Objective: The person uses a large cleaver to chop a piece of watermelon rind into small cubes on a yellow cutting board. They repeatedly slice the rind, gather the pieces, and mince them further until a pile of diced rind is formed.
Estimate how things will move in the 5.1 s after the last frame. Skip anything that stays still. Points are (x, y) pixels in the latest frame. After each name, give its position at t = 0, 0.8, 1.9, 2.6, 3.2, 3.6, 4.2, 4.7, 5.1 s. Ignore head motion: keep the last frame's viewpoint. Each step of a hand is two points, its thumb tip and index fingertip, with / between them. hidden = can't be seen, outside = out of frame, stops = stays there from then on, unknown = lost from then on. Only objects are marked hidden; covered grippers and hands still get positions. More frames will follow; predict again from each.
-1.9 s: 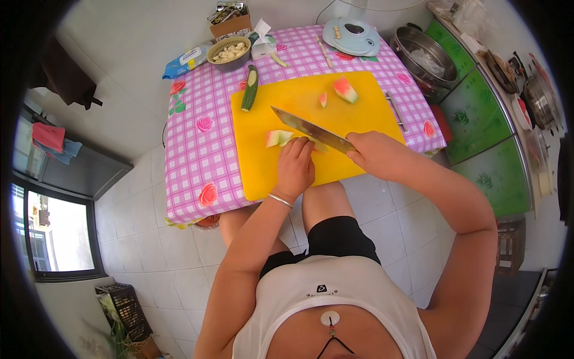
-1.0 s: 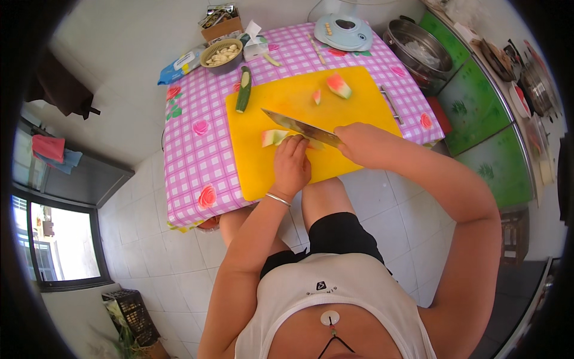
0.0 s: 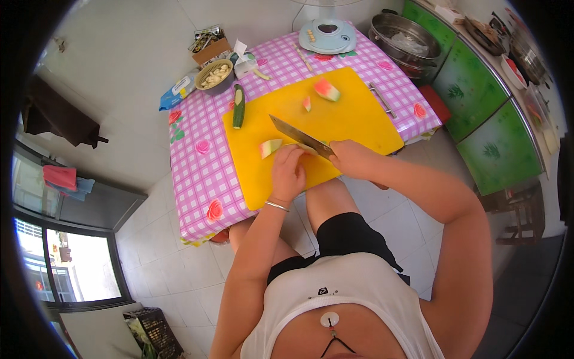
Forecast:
large cleaver with wooden handle: (308, 140) (314, 138) (310, 137) (300, 137) (294, 131) (310, 129) (300, 146) (290, 134) (304, 138)
pale triangular watermelon rind piece: (303, 149) (305, 149) (307, 146) (305, 146) (305, 149) (308, 156) (308, 161) (309, 156) (311, 152)
right hand: (334, 158)/(336, 156) (333, 154)/(339, 156) (344, 154)/(346, 150) (335, 153)/(336, 153) (316, 148)/(317, 148) (335, 148)/(338, 145) (338, 171)/(336, 162) (318, 157)/(320, 154) (341, 164)/(341, 161)

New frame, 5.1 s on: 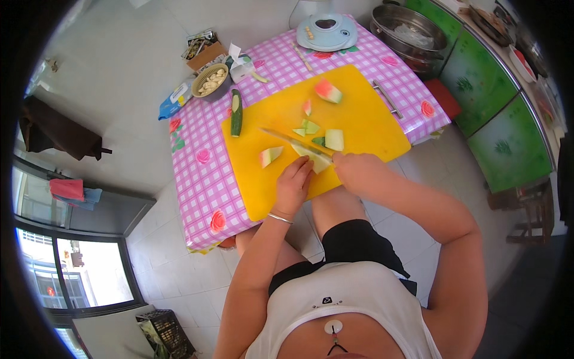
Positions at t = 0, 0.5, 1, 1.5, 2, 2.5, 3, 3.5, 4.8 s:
large cleaver with wooden handle: (304, 144) (303, 158) (301, 161) (310, 143) (315, 138) (305, 135) (345, 116) (366, 114) (364, 114)
pale triangular watermelon rind piece: (312, 159) (315, 155) (312, 153) (314, 151) (315, 149) (314, 155) (314, 155) (281, 143) (270, 141)
watermelon rind chunk with red flesh: (328, 92) (328, 92) (328, 92) (328, 92) (328, 92) (328, 92) (328, 92) (328, 92) (306, 137)
green rind peel scraps: (329, 139) (329, 139) (329, 139) (329, 139) (329, 139) (329, 139) (341, 139) stops
left hand: (310, 172)/(312, 163) (308, 173)/(310, 165) (308, 178)/(309, 170) (309, 172)/(312, 153) (306, 174)/(313, 151) (309, 173)/(311, 154) (316, 172)/(313, 153) (277, 144)/(272, 128) (304, 144)/(306, 126)
right hand: (344, 172)/(343, 168) (341, 184)/(340, 180) (340, 187)/(339, 183) (342, 170)/(344, 166) (343, 155)/(346, 158) (331, 154)/(334, 153) (358, 138)/(360, 142) (373, 138)/(375, 141) (371, 143)/(376, 140)

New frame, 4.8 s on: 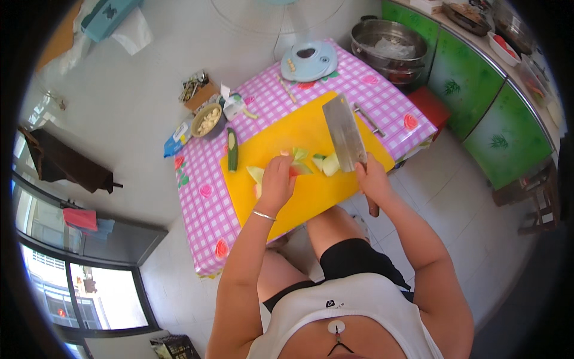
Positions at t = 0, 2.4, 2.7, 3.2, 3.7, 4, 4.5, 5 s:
large cleaver with wooden handle: (346, 139) (291, 187) (290, 187) (291, 186) (295, 200) (296, 200) (292, 189) (305, 175)
watermelon rind chunk with red flesh: (291, 169) (295, 194) (295, 193) (296, 192) (299, 193) stops
left hand: (292, 175)/(291, 158) (285, 199)/(289, 191) (285, 200)/(289, 191) (286, 198)/(289, 191) (287, 202)/(290, 196) stops
right hand: (356, 165)/(361, 162) (328, 202)/(332, 196) (326, 201)/(330, 197) (328, 207)/(329, 201) (335, 224)/(333, 216) (334, 222)/(335, 216) (327, 205)/(328, 200) (329, 190)/(331, 188)

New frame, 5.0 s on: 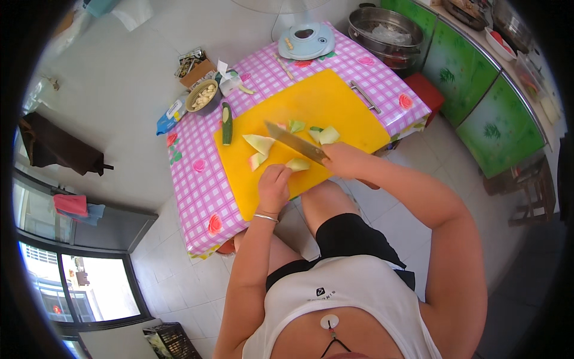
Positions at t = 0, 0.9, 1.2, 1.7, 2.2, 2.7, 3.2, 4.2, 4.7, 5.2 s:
large cleaver with wooden handle: (302, 146) (292, 169) (289, 165) (294, 149) (324, 133) (349, 132) (361, 147) (270, 187) (186, 262) (172, 249)
watermelon rind chunk with red flesh: (297, 165) (300, 161) (298, 161) (298, 165) (251, 155) stops
green rind peel scraps: (324, 136) (324, 136) (324, 136) (324, 136) (308, 151) (316, 139) (318, 139) (247, 170) (171, 262) (204, 248)
left hand: (284, 176)/(290, 170) (283, 176)/(288, 171) (283, 175)/(287, 171) (284, 175)/(289, 171) (245, 164)/(240, 151) (295, 143)/(280, 126) (309, 137)/(292, 120) (264, 176)/(234, 161) (174, 252)/(166, 249) (184, 251)/(189, 243)
right hand: (326, 162)/(328, 160) (335, 181)/(335, 177) (330, 176)/(328, 173) (333, 162)/(335, 158) (360, 154)/(355, 140) (372, 158)/(370, 151) (374, 168)/(375, 168) (288, 210)/(290, 213) (202, 271)/(208, 268) (185, 256)/(191, 254)

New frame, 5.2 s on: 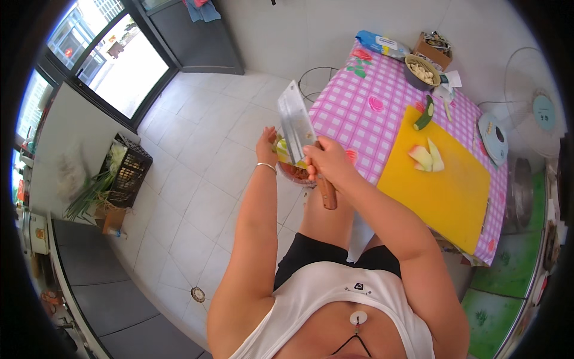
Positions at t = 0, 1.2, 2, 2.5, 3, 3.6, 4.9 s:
large cleaver with wooden handle: (299, 127) (465, 201) (465, 213) (460, 205) (456, 197) (454, 192) (450, 184)
pale triangular watermelon rind piece: (435, 156) (435, 156) (435, 156) (448, 194) stops
watermelon rind chunk with red flesh: (421, 156) (421, 156) (403, 142) (412, 145) stops
small pink-edged rind wedge: (422, 167) (422, 167) (430, 165) stops
left hand: (263, 128)/(273, 127) (260, 119)/(260, 115) (419, 156)/(428, 145) (436, 192)/(444, 189) (434, 193)/(441, 190) stops
right hand: (304, 148)/(308, 154) (456, 224)/(455, 228) (458, 239)/(457, 240) (459, 229)/(458, 233) (457, 224)/(457, 223) (456, 221)/(455, 220) (454, 210)/(453, 211)

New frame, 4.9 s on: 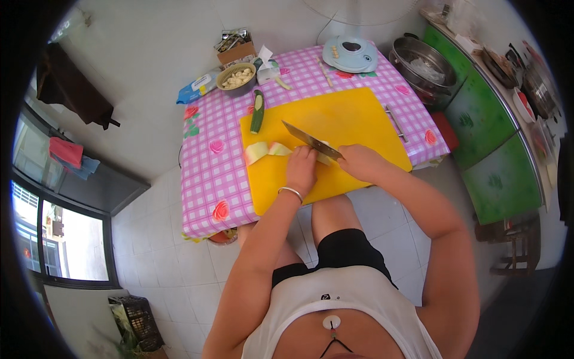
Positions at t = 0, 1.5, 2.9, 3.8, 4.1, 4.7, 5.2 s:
large cleaver with wooden handle: (317, 144) (312, 145) (344, 138) (376, 167) (373, 165) (374, 162) (369, 169)
left hand: (312, 163)/(316, 153) (311, 161)/(313, 155) (311, 160)/(312, 150) (315, 147)/(318, 127) (318, 148)/(318, 134) (310, 149)/(309, 144) (318, 151)/(329, 146)
right hand: (341, 160)/(345, 158) (337, 159)/(340, 159) (362, 160)/(367, 157) (404, 193)/(406, 177) (402, 190)/(404, 175) (398, 189)/(400, 179) (397, 194)/(396, 177)

